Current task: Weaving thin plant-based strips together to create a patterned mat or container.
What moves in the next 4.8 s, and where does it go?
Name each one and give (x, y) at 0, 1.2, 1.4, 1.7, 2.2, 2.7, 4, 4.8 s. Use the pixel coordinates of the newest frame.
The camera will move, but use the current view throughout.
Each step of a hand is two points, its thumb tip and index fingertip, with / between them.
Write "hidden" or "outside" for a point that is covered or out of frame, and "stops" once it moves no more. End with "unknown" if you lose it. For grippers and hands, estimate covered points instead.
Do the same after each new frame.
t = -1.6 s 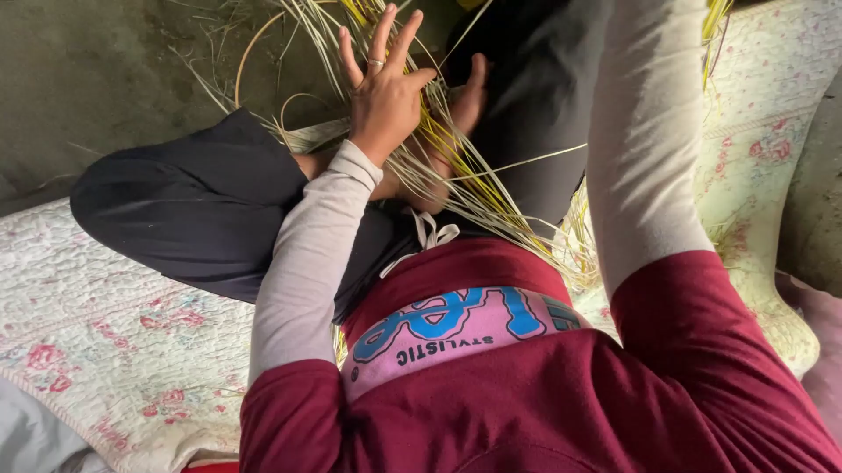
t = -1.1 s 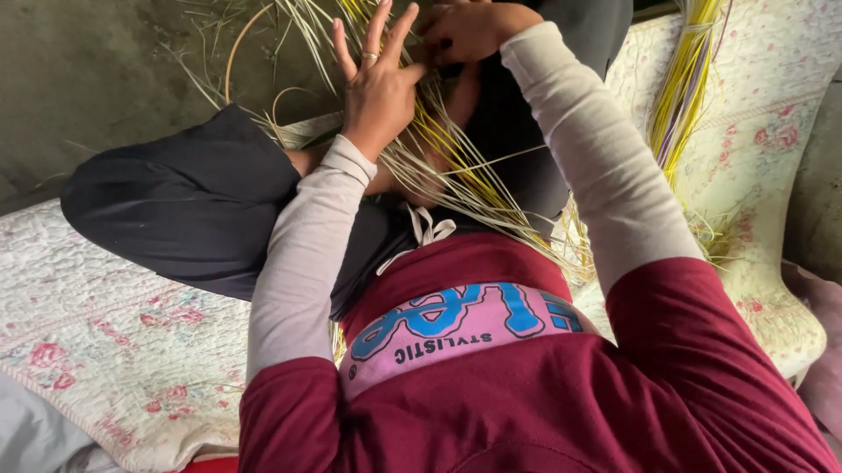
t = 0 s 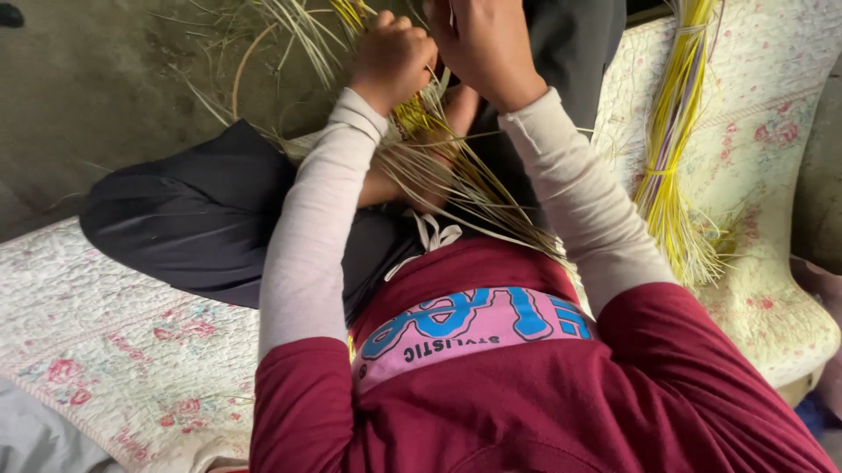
partly woven mat with loose yellow and cream strands: (414, 121) (409, 106) (410, 104) (410, 103) (410, 109) (416, 116) (418, 128) (415, 116)
single long cream weaving strip: hidden (483, 18) outside outside outside (562, 25) (230, 151) (371, 59)
left hand: (421, 65)/(425, 67) (438, 56)/(434, 60) (435, 57)/(436, 65) (441, 49)/(435, 79) (431, 72)/(432, 71) (423, 49)/(424, 53) (434, 51)/(427, 55) (420, 38)/(423, 44)

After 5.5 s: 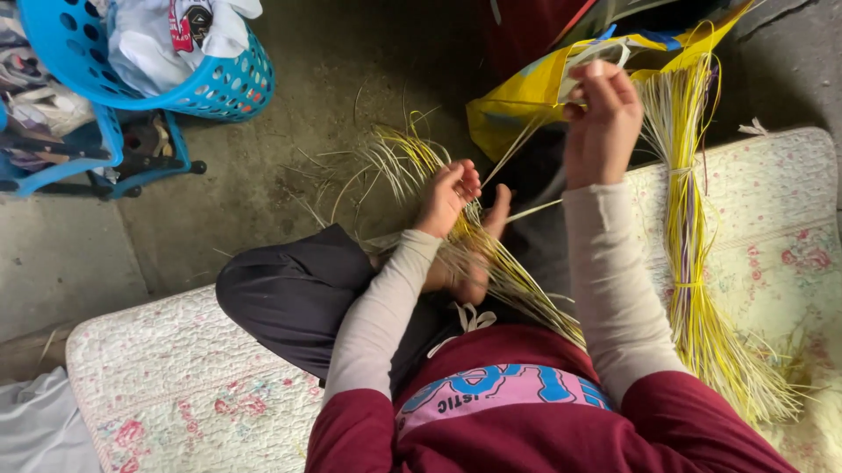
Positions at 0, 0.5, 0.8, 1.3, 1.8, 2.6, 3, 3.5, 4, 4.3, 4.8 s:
partly woven mat with loose yellow and cream strands: (463, 234) (471, 253) (462, 251) (444, 231) (444, 231) (444, 231) (444, 231) (444, 231) (451, 238) (460, 231) (424, 213)
single long cream weaving strip: (516, 145) (528, 158) (357, 355) (430, 208) (426, 209) (379, 210) (422, 220) (425, 222) (427, 207) hidden hidden
left hand: (460, 166)/(470, 162) (466, 175)/(484, 196) (476, 196)/(474, 207) (403, 221)/(400, 226) (375, 226)/(383, 231) (309, 223)/(305, 223) (188, 289)/(201, 276) (215, 340)/(219, 335) (390, 243)/(402, 217) (425, 211)/(426, 214) (390, 225)/(377, 209)
right hand: (591, 66)/(592, 75) (644, 60)/(642, 62) (391, 325)/(382, 312) (468, 184)/(472, 182) (468, 196)/(469, 193) (467, 197)/(472, 195) (469, 199)/(475, 198) (472, 201)/(476, 197) (486, 253)/(480, 251) (510, 213)/(509, 215) (416, 246)/(400, 214)

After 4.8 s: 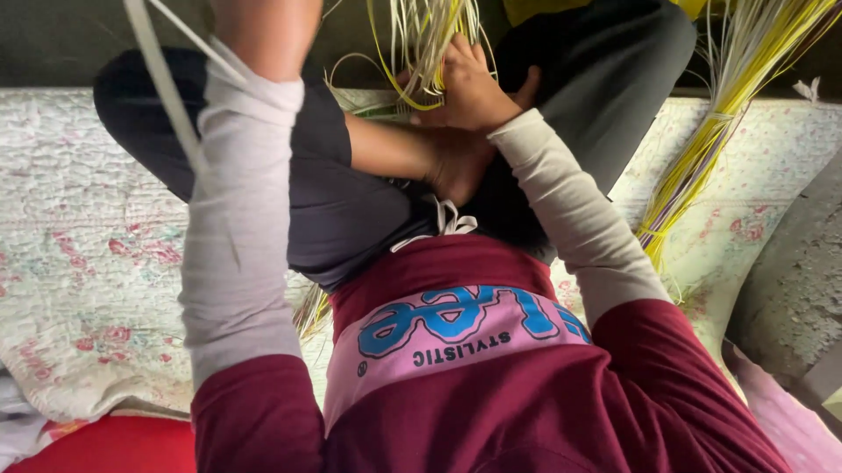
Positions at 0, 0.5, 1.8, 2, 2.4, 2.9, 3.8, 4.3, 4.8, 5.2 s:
partly woven mat with loose yellow and cream strands: (424, 76) (414, 85) (414, 91) (414, 93) (409, 74) (408, 58) stops
left hand: (393, 92)/(380, 61) (384, 90)/(389, 63) (394, 83)/(386, 59) (380, 77)/(379, 70) (392, 90)/(385, 81) (381, 90)/(376, 82) (390, 88)/(386, 83) (394, 89)/(387, 82) (393, 77)/(391, 81) (403, 84)/(397, 73)
right hand: (416, 128)/(406, 76) (410, 115)/(420, 76) (397, 79)/(408, 51) (401, 92)/(409, 68) (399, 112)/(411, 101) (402, 98)/(415, 80) (406, 84)/(414, 73) (401, 101)/(416, 84) (409, 80)/(419, 71) (406, 107)/(415, 86)

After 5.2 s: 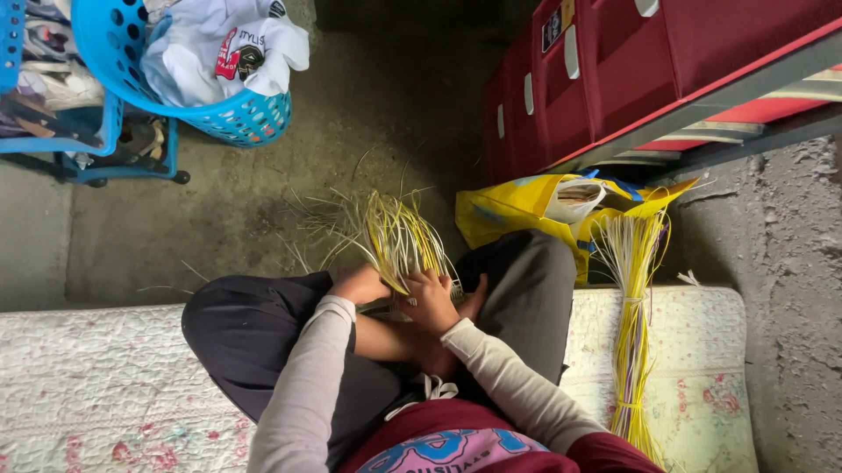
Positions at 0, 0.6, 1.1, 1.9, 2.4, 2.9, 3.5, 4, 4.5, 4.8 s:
right hand: (395, 305)/(401, 290) (397, 291)/(408, 283) (402, 289)/(411, 282) (402, 285)/(411, 274) (407, 307)/(412, 294) (401, 285)/(417, 282) (407, 284)/(417, 277) (415, 299)/(422, 290) (415, 293)/(421, 284) (417, 289)/(430, 288)

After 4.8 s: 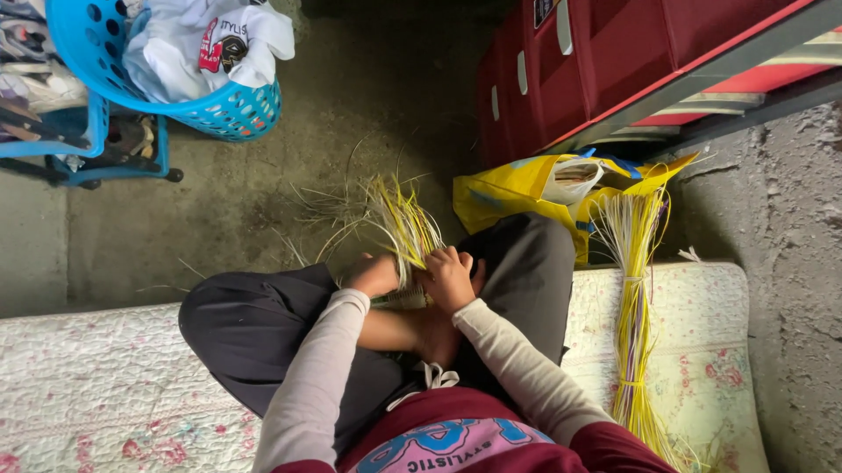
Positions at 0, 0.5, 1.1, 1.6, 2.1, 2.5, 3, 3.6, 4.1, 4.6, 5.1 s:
left hand: (405, 278)/(393, 280) (399, 275)/(394, 271) (405, 275)/(401, 277) (404, 273)/(402, 276) (403, 273)/(402, 277) (408, 269)/(405, 275) (408, 271)/(406, 277) (407, 271)/(402, 276) (404, 270)/(401, 270) (413, 267)/(412, 260) (404, 271)/(402, 273)
right hand: (415, 277)/(428, 275) (415, 279)/(423, 265) (416, 280)/(424, 264) (421, 273)/(428, 265) (420, 290)/(425, 275) (420, 270)/(429, 264) (422, 285)/(430, 275) (423, 285)/(434, 281) (427, 273)/(434, 259) (428, 267)/(432, 257) (427, 284)/(434, 271)

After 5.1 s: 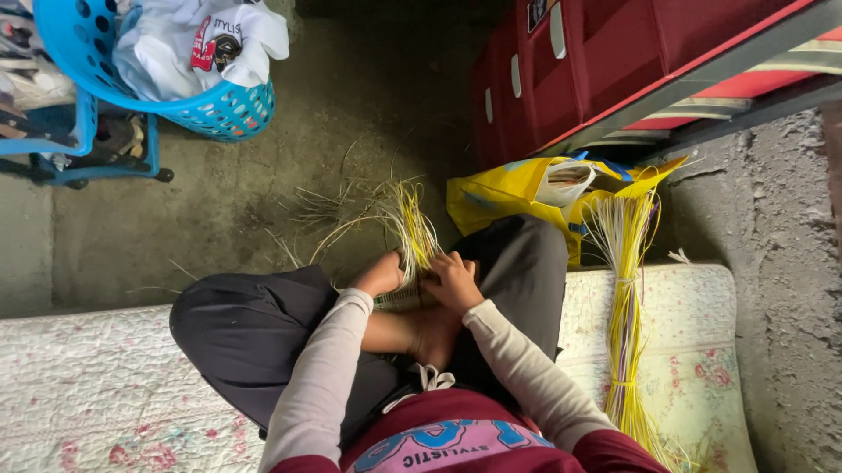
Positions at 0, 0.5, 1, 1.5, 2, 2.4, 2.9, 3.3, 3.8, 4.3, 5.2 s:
left hand: (400, 272)/(398, 274) (408, 268)/(404, 264) (404, 270)/(400, 270) (408, 269)/(404, 266) (410, 268)/(410, 269) (404, 268)/(402, 272) (411, 271)/(409, 276) (405, 266)/(404, 273) (421, 263)/(414, 267) (412, 268)/(410, 273) (412, 270)/(411, 271)
right hand: (423, 285)/(429, 272) (426, 274)/(432, 263) (428, 288)/(433, 275) (430, 273)/(437, 265) (430, 281)/(440, 277) (432, 276)/(440, 268) (431, 266)/(436, 256) (436, 277)/(444, 265) stops

